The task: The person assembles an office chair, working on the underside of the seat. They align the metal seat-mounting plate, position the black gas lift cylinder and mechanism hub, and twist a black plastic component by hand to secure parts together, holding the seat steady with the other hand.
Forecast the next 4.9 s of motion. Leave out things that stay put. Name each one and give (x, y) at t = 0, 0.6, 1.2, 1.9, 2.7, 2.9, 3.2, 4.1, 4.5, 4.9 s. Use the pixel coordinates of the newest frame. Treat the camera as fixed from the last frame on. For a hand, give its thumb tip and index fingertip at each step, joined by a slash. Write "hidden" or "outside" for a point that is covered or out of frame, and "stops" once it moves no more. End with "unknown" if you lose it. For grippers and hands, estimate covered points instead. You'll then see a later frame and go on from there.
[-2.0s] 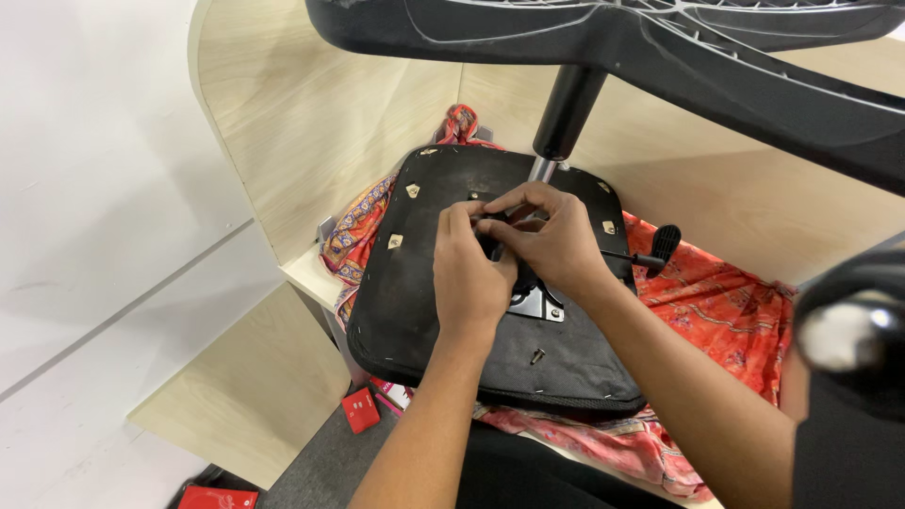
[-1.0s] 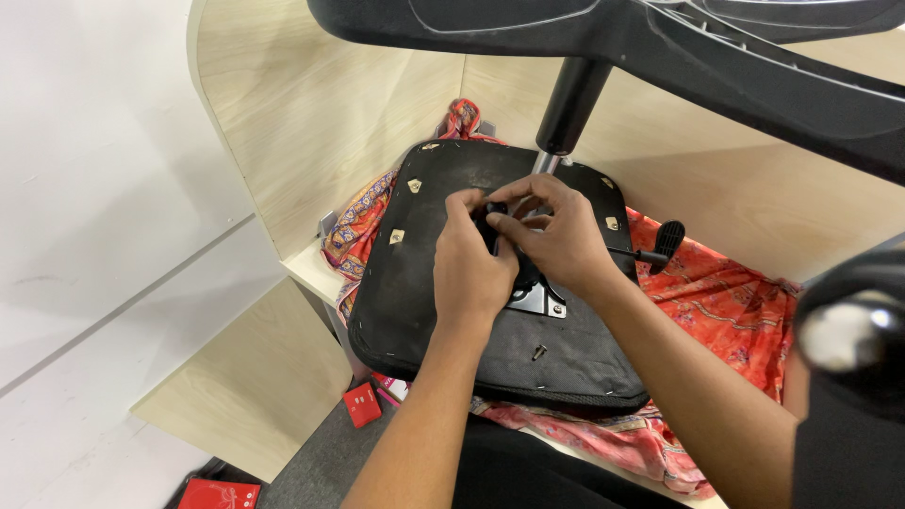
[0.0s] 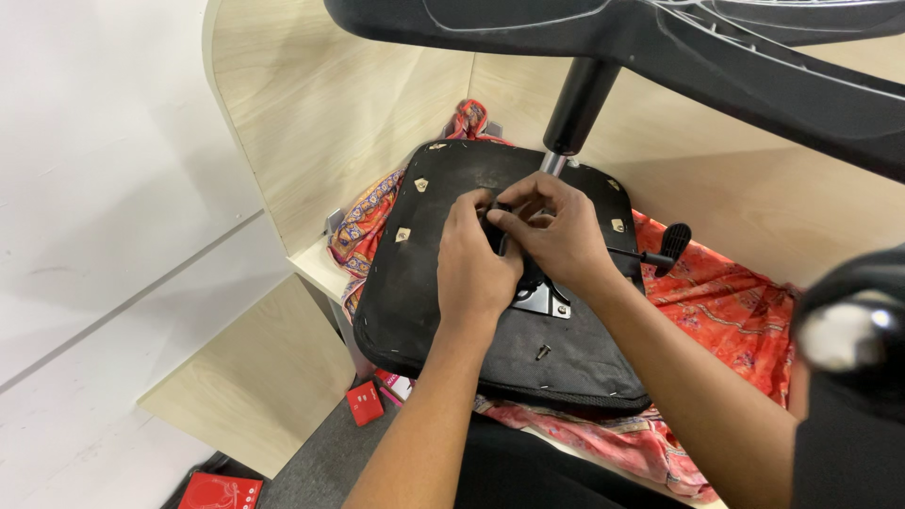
left hand: (513, 229)/(486, 193) (502, 229)/(490, 200) (503, 235)/(482, 210) (499, 223)/(478, 207) (502, 230)/(489, 205) (505, 228)/(490, 200) (496, 228)/(484, 199) (489, 228)/(481, 200) (492, 224)/(474, 201) (495, 223)/(475, 194)

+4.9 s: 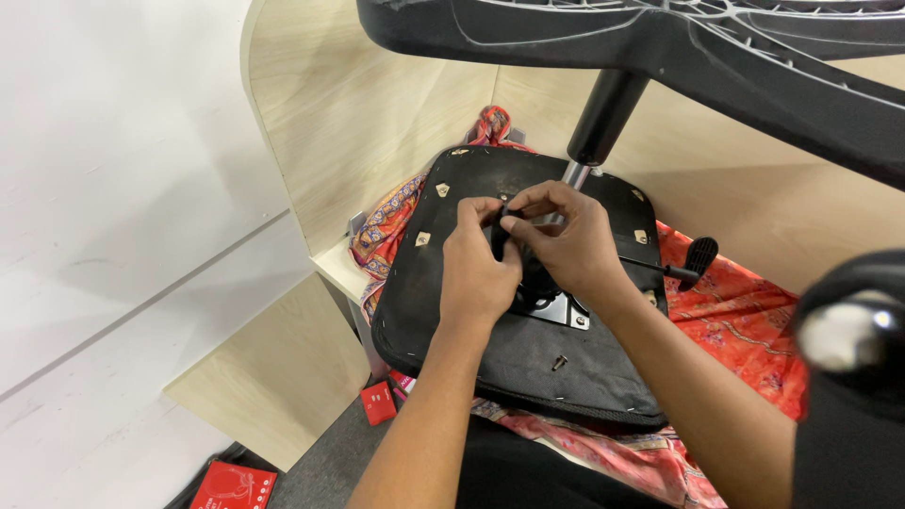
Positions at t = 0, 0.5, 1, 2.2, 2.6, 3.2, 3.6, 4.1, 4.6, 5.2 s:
left hand: (514, 232)/(495, 202) (514, 230)/(497, 207) (519, 233)/(500, 212) (511, 235)/(498, 204) (515, 241)/(497, 209) (525, 245)/(512, 213) (511, 243)/(496, 221) (506, 234)/(489, 204) (519, 234)/(501, 200) (518, 235)/(506, 207)
right hand: (506, 224)/(514, 211) (502, 224)/(510, 210) (501, 226)/(515, 210) (509, 224)/(514, 214) (506, 227)/(521, 216) (518, 227)/(524, 220) (501, 242)/(521, 227) (502, 228)/(505, 212) (513, 220)/(524, 210) (512, 218)/(519, 208)

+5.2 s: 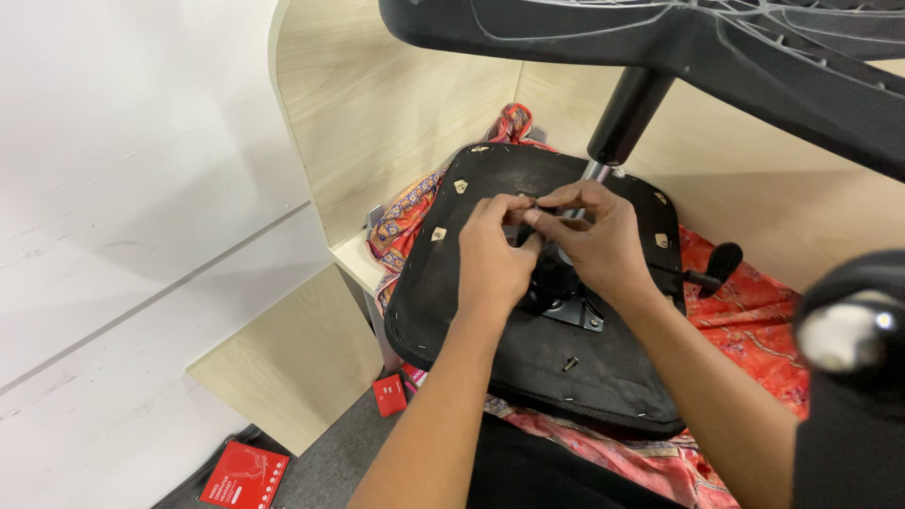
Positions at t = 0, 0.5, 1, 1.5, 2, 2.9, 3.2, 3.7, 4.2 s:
left hand: (538, 234)/(527, 205) (536, 236)/(528, 201) (534, 235)/(524, 207) (537, 240)/(532, 202) (541, 244)/(519, 217) (529, 239)/(511, 196) (531, 237)/(521, 212) (536, 234)/(521, 206) (539, 234)/(528, 198)

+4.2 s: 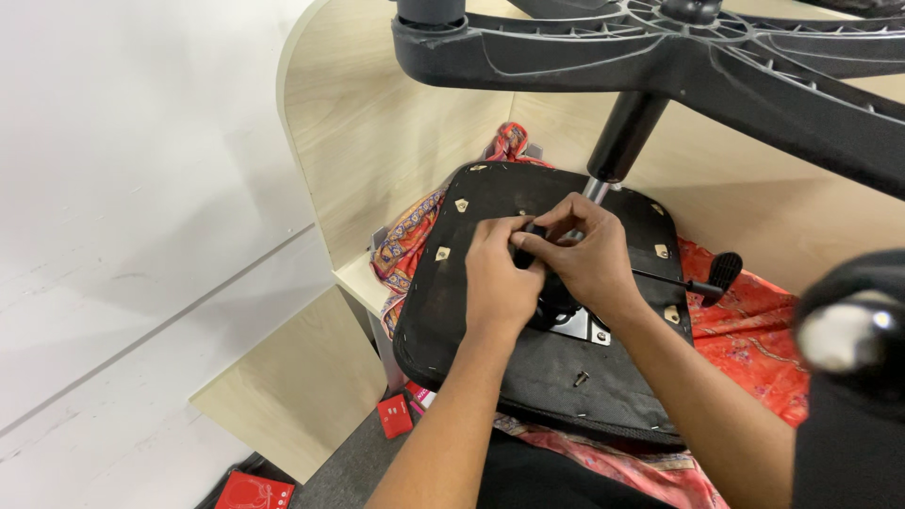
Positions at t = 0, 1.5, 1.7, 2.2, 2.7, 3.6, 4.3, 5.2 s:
left hand: (540, 251)/(528, 216) (531, 252)/(521, 225) (541, 262)/(516, 233) (521, 249)/(518, 223) (528, 247)/(503, 218) (537, 257)/(522, 220) (527, 253)/(502, 207) (535, 253)/(520, 226)
right hand: (521, 236)/(542, 231) (525, 243)/(534, 222) (527, 242)/(547, 235) (515, 249)/(527, 228) (516, 239)/(519, 213) (526, 235)/(534, 228) (527, 242)/(522, 219) (521, 240)/(526, 227)

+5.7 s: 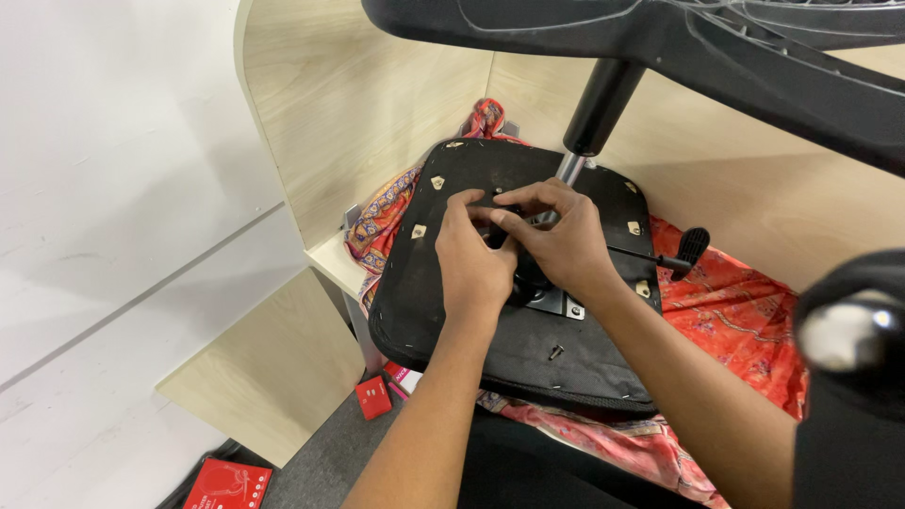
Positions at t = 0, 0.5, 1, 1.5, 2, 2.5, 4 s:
left hand: (515, 229)/(481, 196) (517, 227)/(495, 201) (515, 225)/(494, 201) (516, 233)/(502, 202) (518, 234)/(504, 206) (514, 230)/(505, 198) (513, 231)/(498, 201)

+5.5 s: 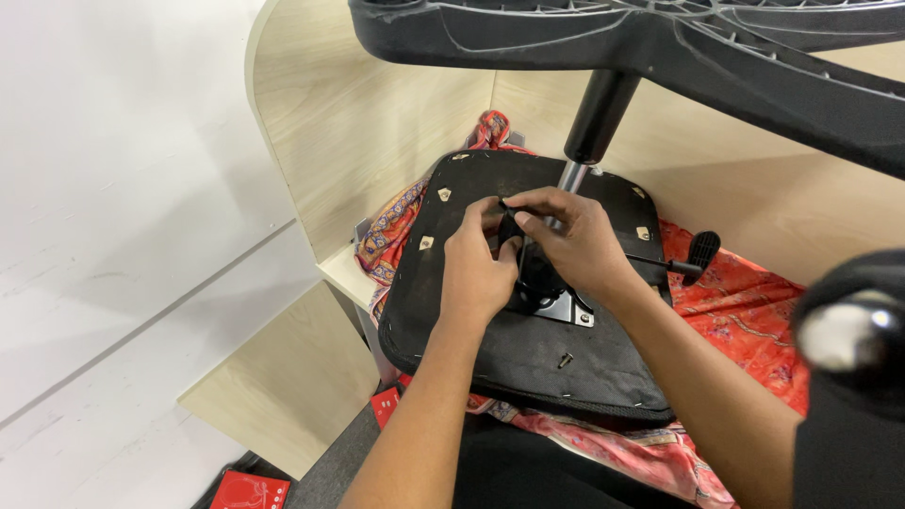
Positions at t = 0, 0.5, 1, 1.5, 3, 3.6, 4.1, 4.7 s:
right hand: (517, 218)/(511, 207) (519, 223)/(513, 203) (514, 220)/(502, 203) (510, 222)/(502, 199) (513, 222)/(513, 211) (497, 232)/(507, 222) (536, 236)/(522, 198) (509, 224)/(513, 201)

